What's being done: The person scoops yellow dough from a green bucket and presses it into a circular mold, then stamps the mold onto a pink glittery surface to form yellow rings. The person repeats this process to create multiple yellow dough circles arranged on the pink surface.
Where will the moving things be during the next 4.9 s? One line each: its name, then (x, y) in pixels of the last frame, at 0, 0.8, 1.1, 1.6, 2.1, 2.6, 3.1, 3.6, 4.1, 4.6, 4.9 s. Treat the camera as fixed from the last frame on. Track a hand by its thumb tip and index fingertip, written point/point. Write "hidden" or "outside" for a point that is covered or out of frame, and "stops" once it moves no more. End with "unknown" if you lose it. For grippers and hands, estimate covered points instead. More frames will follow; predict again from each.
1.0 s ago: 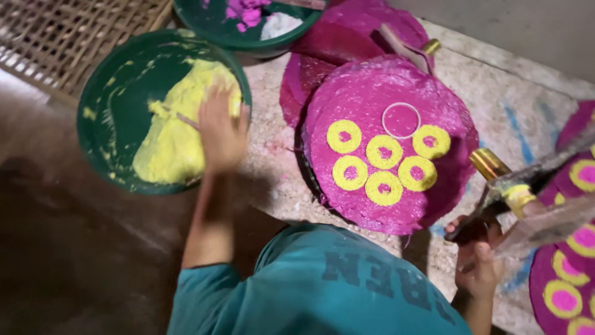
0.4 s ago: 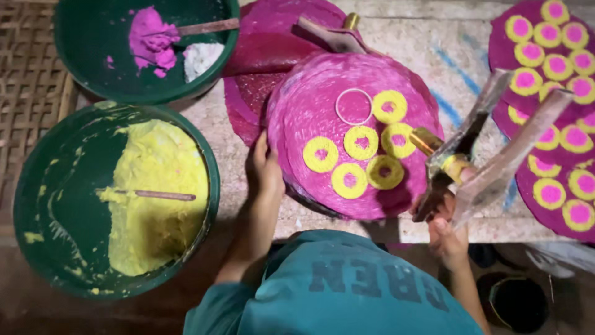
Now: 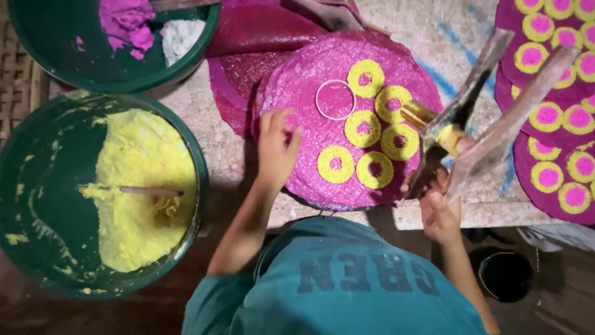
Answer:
white plastic ring: (335, 100) (294, 136) (292, 141) (292, 141) (292, 141) (294, 141) (297, 140) (323, 108) stops
wooden press with brass nozzle for yellow dough: (457, 140) (407, 123) (322, 167) (306, 121) (314, 110) (307, 126) (415, 85) (460, 104) (371, 98) (316, 87) (333, 84)
left hand: (299, 130)/(289, 111) (282, 124)/(270, 104) (221, 106)/(275, 69) (206, 88)/(226, 82) (228, 70)/(246, 69) (227, 84)/(240, 87) (304, 161)/(292, 104) (324, 133)/(318, 68) (294, 50)/(330, 32) (229, 44)/(253, 56) (253, 42)/(272, 55)
right hand: (435, 197)/(431, 167) (412, 186)/(394, 163) (384, 169)/(361, 191) (350, 131)/(355, 155) (352, 123)/(357, 135) (345, 133)/(353, 151) (468, 112)/(428, 114) (513, 144)/(458, 123) (420, 128)/(406, 155) (348, 95)/(357, 115) (360, 90)/(375, 106)

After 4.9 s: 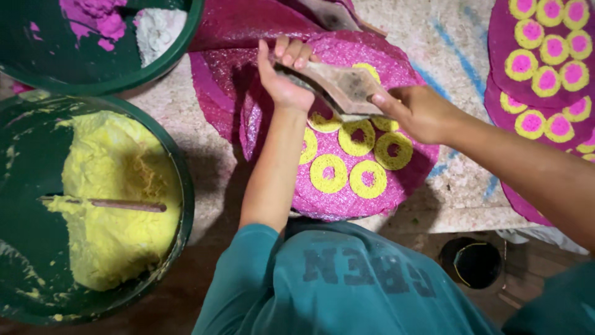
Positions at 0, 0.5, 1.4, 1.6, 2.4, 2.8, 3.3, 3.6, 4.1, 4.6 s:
white plastic ring: (325, 114) (325, 114) (329, 109) (288, 87) (257, 213) (252, 208) (243, 239) (232, 273) outside outside
wooden press with brass nozzle for yellow dough: (346, 91) (330, 91) (459, 101) (494, 123) (423, 42) (416, 64) stops
wooden press with brass nozzle for pink dough: (330, 14) (330, 14) (330, 14) (330, 14) (330, 14) (335, 3) (349, 2) (337, 198) outside outside
left hand: (257, 40)/(278, 56) (242, 31)/(265, 51) (331, 130)/(319, 70) (297, 119)/(269, 54) (271, 226)/(242, 191) (268, 214)/(238, 185) (296, 152)/(280, 118) (352, 182)/(343, 151) outside outside
right hand: (374, 98)/(384, 112) (360, 98)/(366, 114) (485, 135)/(436, 139) (508, 165)/(466, 150) (424, 58)/(446, 50) (349, 19)/(351, 8) (362, 20)/(358, 11) (367, 175)/(363, 166) outside (313, 284)/(313, 269)

